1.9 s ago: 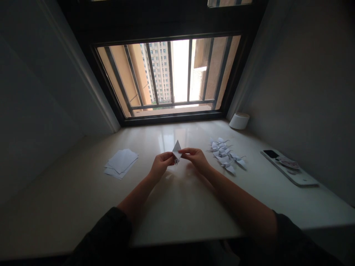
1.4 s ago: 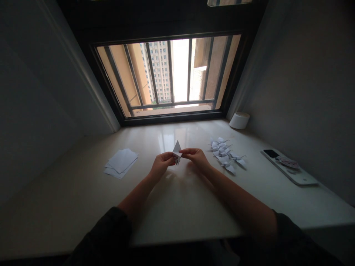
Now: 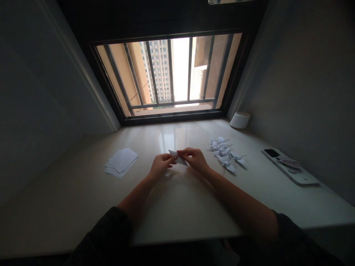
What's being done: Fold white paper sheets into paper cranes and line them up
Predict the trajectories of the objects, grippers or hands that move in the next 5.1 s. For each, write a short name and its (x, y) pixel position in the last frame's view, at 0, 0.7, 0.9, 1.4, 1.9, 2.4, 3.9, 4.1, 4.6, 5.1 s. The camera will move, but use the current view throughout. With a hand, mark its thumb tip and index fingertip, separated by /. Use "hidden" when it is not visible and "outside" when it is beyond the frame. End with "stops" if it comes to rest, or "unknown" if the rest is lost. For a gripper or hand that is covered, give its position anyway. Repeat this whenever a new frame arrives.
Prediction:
partly folded white paper crane: (177, 157) (176, 155) (176, 156) (176, 158) (174, 157) (176, 155) (173, 159) (176, 149) stops
left hand: (177, 157)/(178, 158) (176, 155)/(177, 156) (175, 153)/(177, 155) (173, 152)/(175, 151) (169, 150)/(172, 151) (171, 149)/(172, 148) (174, 153)/(173, 150) (177, 154)/(171, 144) (176, 153)/(176, 148) (176, 155)/(176, 148)
right hand: (180, 154)/(177, 152) (178, 158)/(180, 163) (178, 158)/(178, 162) (177, 159)/(177, 162) (175, 160)/(176, 162) (178, 157)/(178, 162) (175, 159)/(175, 157) (178, 154)/(177, 150) (179, 154)/(178, 148) (179, 154)/(178, 146)

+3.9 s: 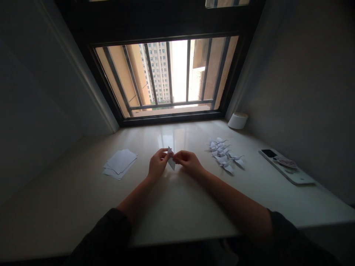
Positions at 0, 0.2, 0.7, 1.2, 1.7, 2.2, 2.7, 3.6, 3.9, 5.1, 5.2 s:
partly folded white paper crane: (171, 160) (174, 150) (175, 151) (176, 152) (176, 151) (175, 152) (177, 151) (178, 149) (179, 147) (177, 149) (177, 149)
right hand: (174, 160)/(174, 158) (177, 155)/(175, 151) (177, 155)/(176, 149) (178, 155)/(176, 147) (178, 156)/(177, 148) (178, 155)/(176, 149) (179, 154)/(178, 152) (183, 149)/(182, 149) (184, 148)/(183, 147) (179, 152)/(178, 150) (179, 151)/(179, 150)

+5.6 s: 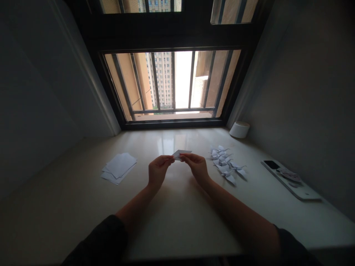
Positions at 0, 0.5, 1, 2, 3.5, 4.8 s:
left hand: (174, 160)/(172, 156) (174, 160)/(171, 153) (174, 160)/(171, 153) (174, 159)/(170, 151) (177, 162)/(179, 162) (175, 160)/(179, 163)
right hand: (181, 158)/(181, 155) (180, 158)/(180, 156) (180, 159)/(180, 154) (182, 159)/(182, 153) (182, 158)/(181, 154) (183, 158)/(190, 158)

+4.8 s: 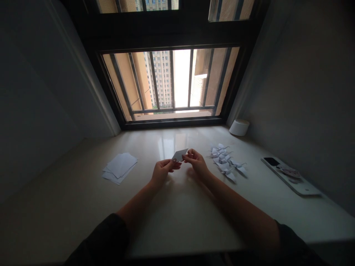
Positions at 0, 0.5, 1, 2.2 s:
right hand: (184, 156)/(191, 157) (187, 154)/(188, 151) (180, 162)/(181, 155) (180, 161)/(179, 157)

